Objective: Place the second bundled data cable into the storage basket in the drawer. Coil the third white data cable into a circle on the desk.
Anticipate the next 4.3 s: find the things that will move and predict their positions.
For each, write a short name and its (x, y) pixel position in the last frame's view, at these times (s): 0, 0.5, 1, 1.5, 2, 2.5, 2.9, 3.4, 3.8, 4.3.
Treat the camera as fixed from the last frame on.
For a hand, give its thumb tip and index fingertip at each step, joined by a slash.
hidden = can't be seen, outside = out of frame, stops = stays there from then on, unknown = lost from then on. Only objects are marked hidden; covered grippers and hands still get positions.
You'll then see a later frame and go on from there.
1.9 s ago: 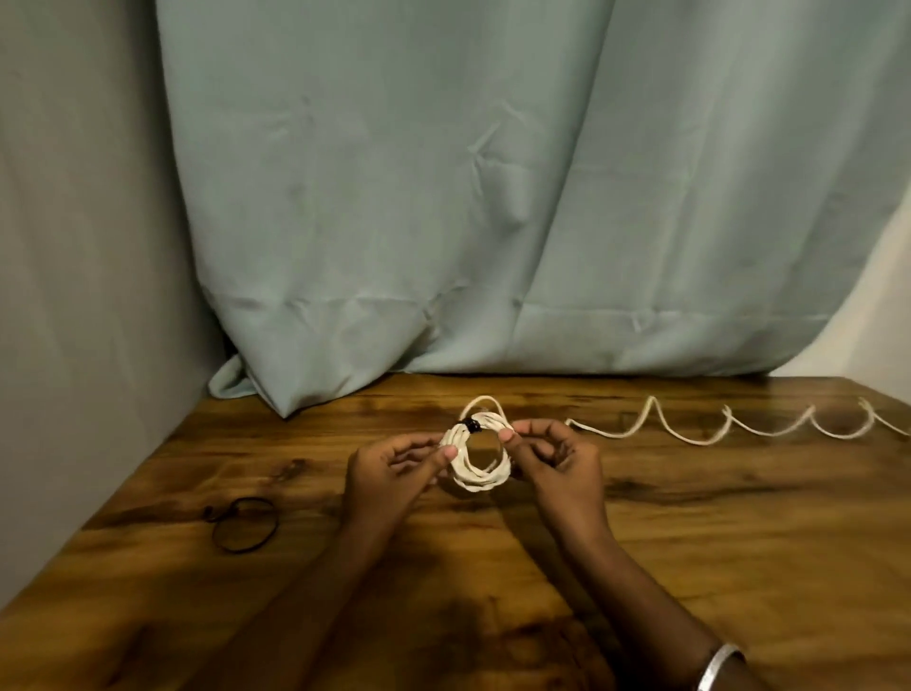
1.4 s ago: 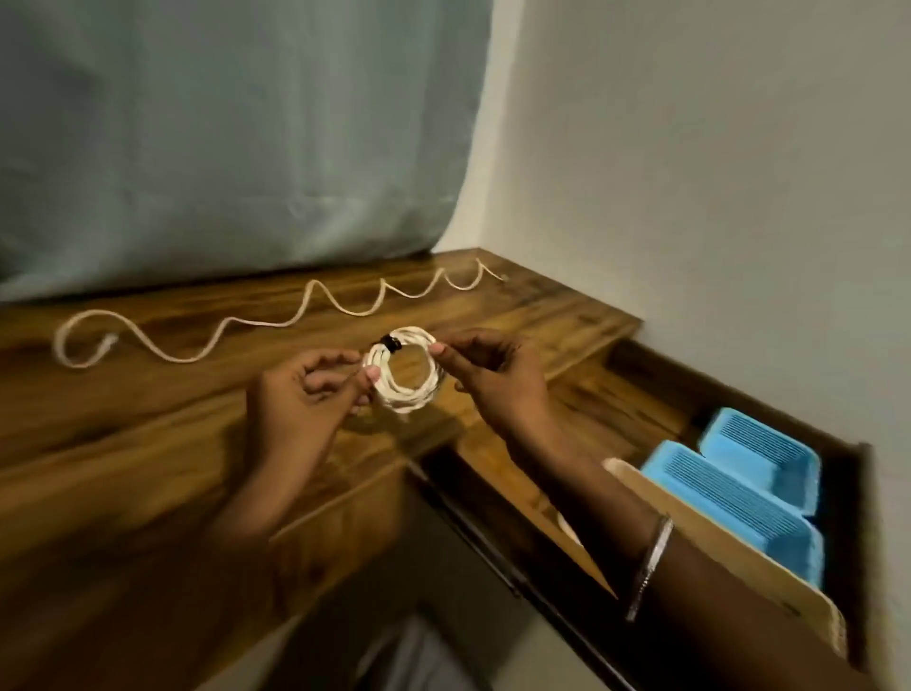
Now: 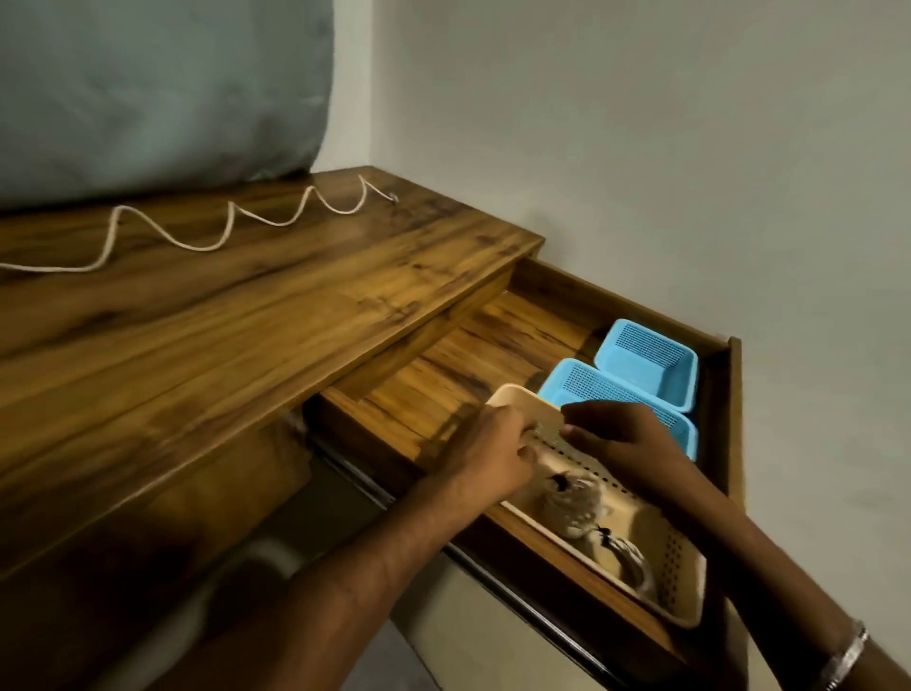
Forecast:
white data cable: (214, 245) (214, 245) (224, 236) (191, 239) (159, 236) (148, 242) (175, 281) (158, 288) (147, 297) (133, 299)
left hand: (537, 446)/(538, 415) (14, 264)/(34, 241) outside outside outside outside outside outside outside outside
right hand: (564, 432)/(558, 410) (29, 255)/(24, 220) outside outside outside outside outside outside outside outside

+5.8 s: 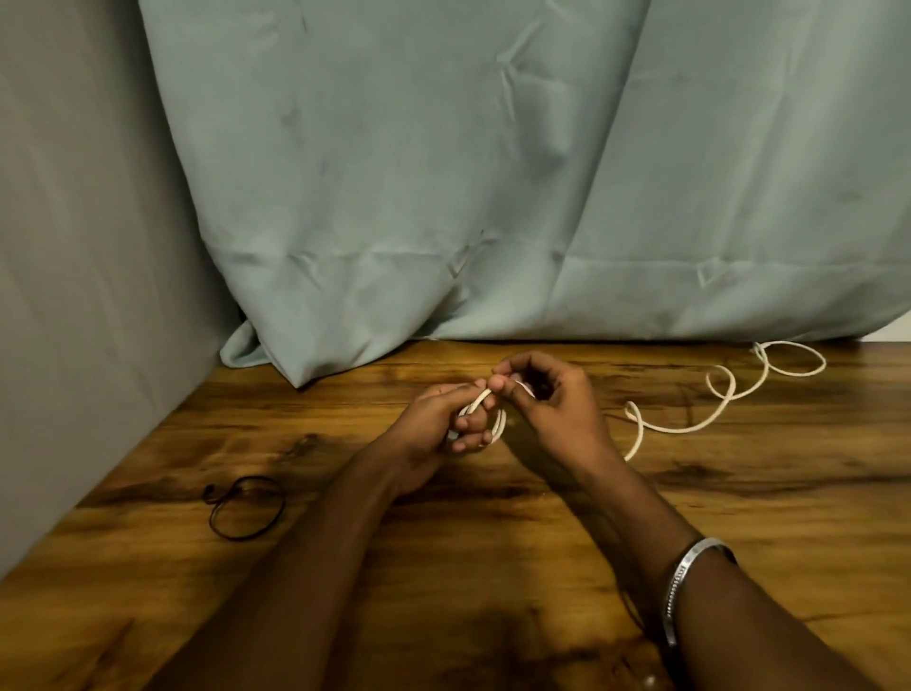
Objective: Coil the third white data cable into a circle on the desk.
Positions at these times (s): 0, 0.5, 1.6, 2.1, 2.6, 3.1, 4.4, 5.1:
white data cable: (636, 417) (610, 419) (586, 411) (565, 411) (628, 448) (485, 405) (473, 413) (476, 410)
left hand: (486, 383)/(493, 407) (478, 362)/(503, 384) (453, 354)/(478, 352) (449, 364)/(467, 375) (483, 387)/(494, 405) (480, 371)/(492, 400) (473, 381)/(494, 413) (477, 375)/(512, 412)
right hand: (492, 382)/(491, 378) (497, 363)/(478, 371) (475, 401)/(460, 418) (452, 424)/(443, 414) (478, 394)/(480, 392) (495, 371)/(488, 349) (478, 391)/(481, 388) (499, 379)/(489, 387)

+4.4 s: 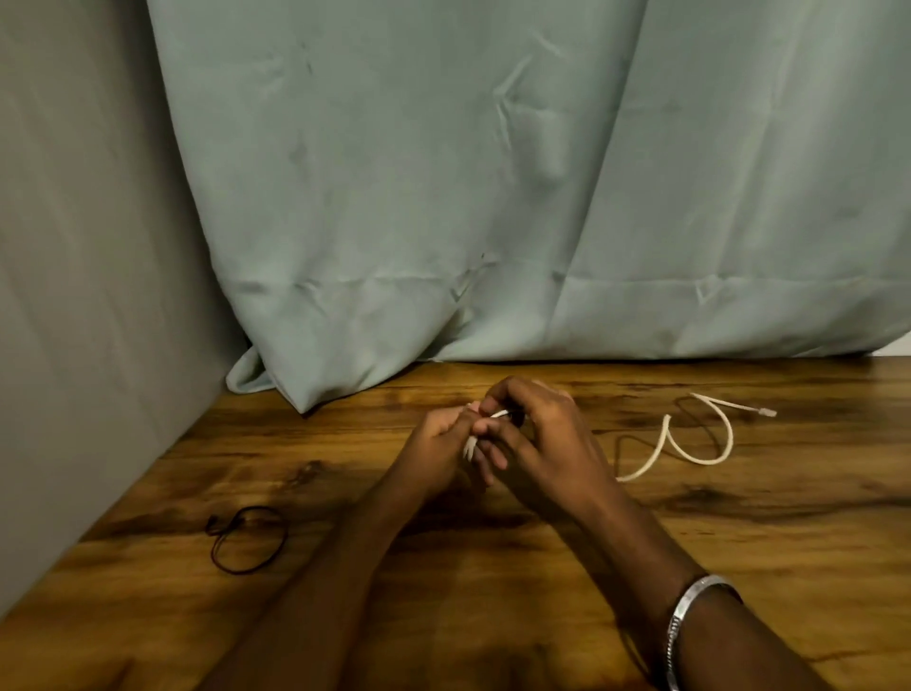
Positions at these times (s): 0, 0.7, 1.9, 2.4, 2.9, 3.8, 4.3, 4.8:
white data cable: (475, 439) (479, 436) (484, 436) (480, 418) (436, 404) (488, 439) (491, 437) (485, 412)
left hand: (475, 406)/(497, 439) (479, 400)/(515, 439) (481, 405)/(507, 433) (457, 378)/(482, 407) (435, 374)/(455, 385) (489, 400)/(504, 434) (479, 400)/(491, 422) (470, 378)/(522, 390)
right hand: (481, 417)/(483, 414) (502, 404)/(492, 412) (502, 406)/(496, 409) (507, 400)/(495, 409) (456, 455)/(450, 453) (495, 397)/(496, 405) (494, 393)/(496, 399) (510, 393)/(491, 419)

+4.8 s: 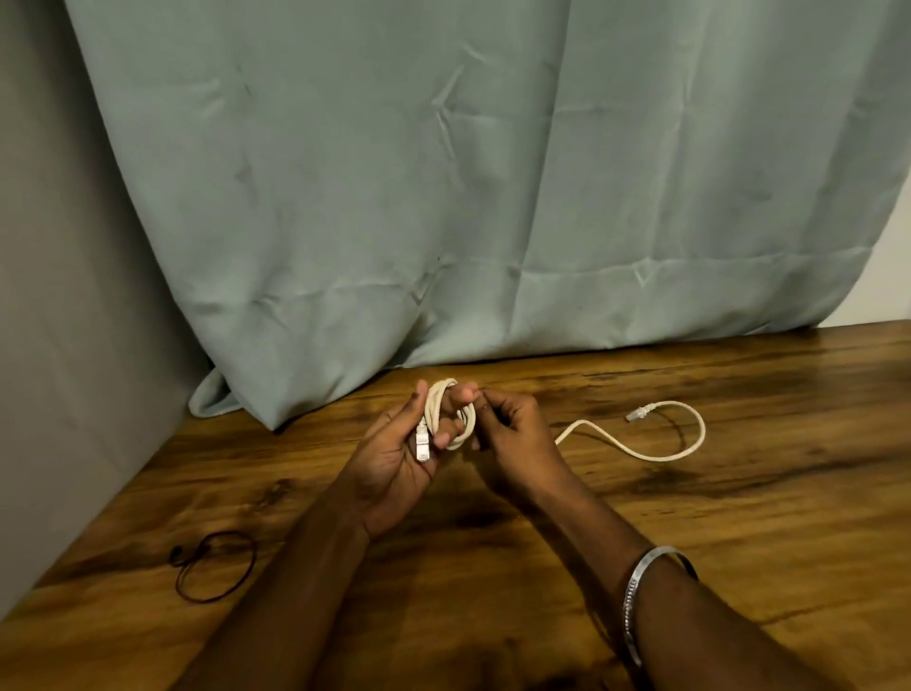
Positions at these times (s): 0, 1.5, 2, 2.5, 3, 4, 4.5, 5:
white data cable: (447, 415) (416, 413) (333, 406) (400, 431) (442, 457) (429, 442) (411, 462) (411, 460)
left hand: (427, 384)/(479, 390) (395, 377)/(412, 401) (309, 388)/(319, 399) (389, 391)/(395, 441) (439, 412)/(447, 443) (444, 414)/(431, 428) (400, 453)/(428, 432) (403, 452)/(402, 460)
right hand: (472, 394)/(455, 421) (459, 408)/(444, 414) (440, 442)/(435, 450) (408, 463)/(377, 460) (449, 405)/(437, 410) (442, 425)/(431, 446) (406, 454)/(391, 467) (413, 437)/(384, 450)

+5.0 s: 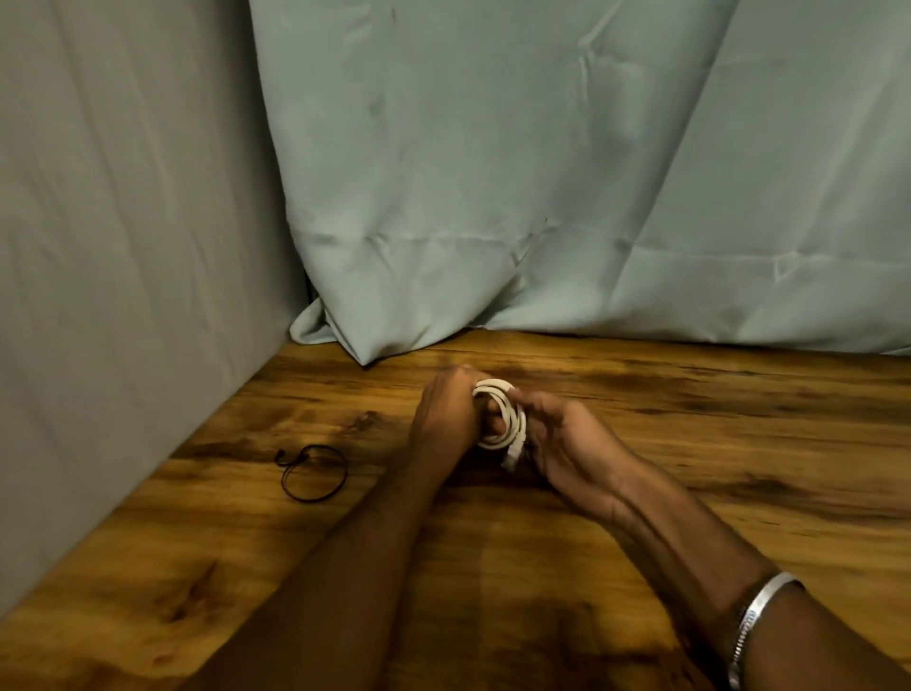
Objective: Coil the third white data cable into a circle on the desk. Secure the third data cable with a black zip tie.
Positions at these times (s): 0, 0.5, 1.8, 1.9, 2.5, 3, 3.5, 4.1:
white data cable: (498, 416) (500, 410) (518, 404) (517, 402) (536, 393) (537, 383) (491, 368) (503, 396)
black zip tie: (313, 472) (313, 472) (313, 472) (313, 472) (490, 418) (494, 423) (490, 437) (514, 376)
left hand: (488, 408)/(488, 415) (493, 398)/(488, 413) (421, 412)/(433, 388) (451, 418)/(426, 397) (467, 390)/(471, 385) (507, 400)/(499, 380) (485, 378)/(464, 364) (503, 390)/(479, 368)
right hand: (506, 394)/(474, 402) (511, 384)/(500, 405) (532, 377)/(522, 404) (534, 374)/(523, 401) (551, 367)/(540, 389) (552, 365)/(531, 376) (504, 372)/(487, 376) (515, 369)/(504, 354)

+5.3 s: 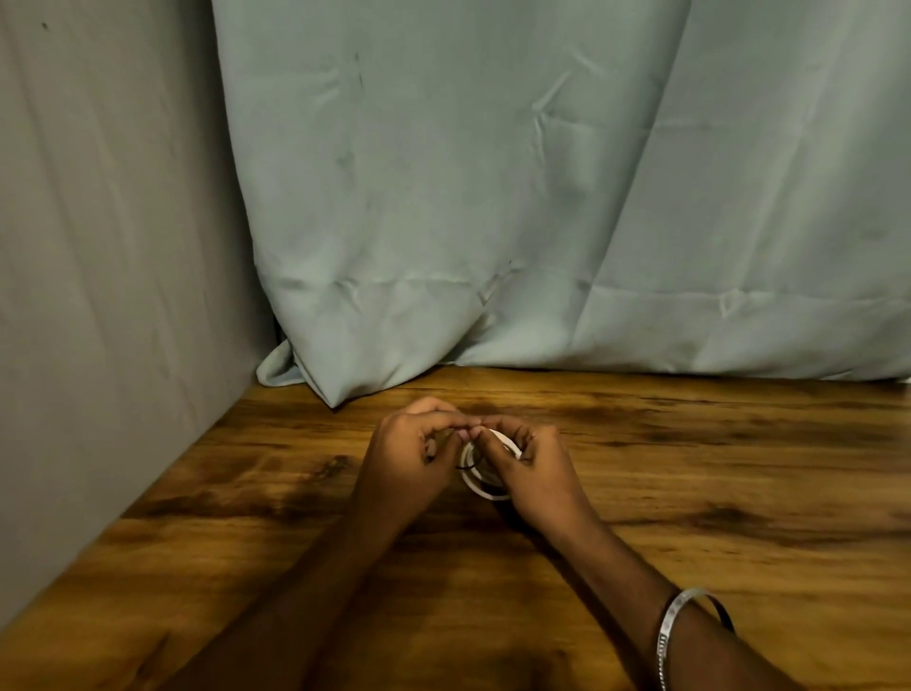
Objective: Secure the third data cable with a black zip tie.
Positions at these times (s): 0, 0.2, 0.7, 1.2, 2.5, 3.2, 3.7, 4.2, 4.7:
white data cable: (488, 464) (486, 466) (480, 471) (491, 464) (540, 447) (535, 453) (522, 422) (507, 426) (506, 427)
black zip tie: (468, 459) (463, 463) (455, 444) (455, 441) (502, 431) (494, 466) (463, 472) (454, 471) (451, 468)
left hand: (466, 428)/(480, 420) (470, 428)/(475, 428) (473, 433)/(467, 441) (444, 398)/(447, 406) (463, 411)/(464, 409) (483, 427)/(480, 428) (446, 411)/(450, 418) (442, 410)/(445, 419) (442, 408)/(443, 421)
right hand: (474, 426)/(457, 425) (470, 425)/(455, 417) (466, 435)/(451, 427) (477, 422)/(464, 401) (541, 400)/(539, 396) (535, 406)/(535, 400) (490, 431)/(484, 408) (477, 440)/(472, 420) (473, 442)/(471, 423)

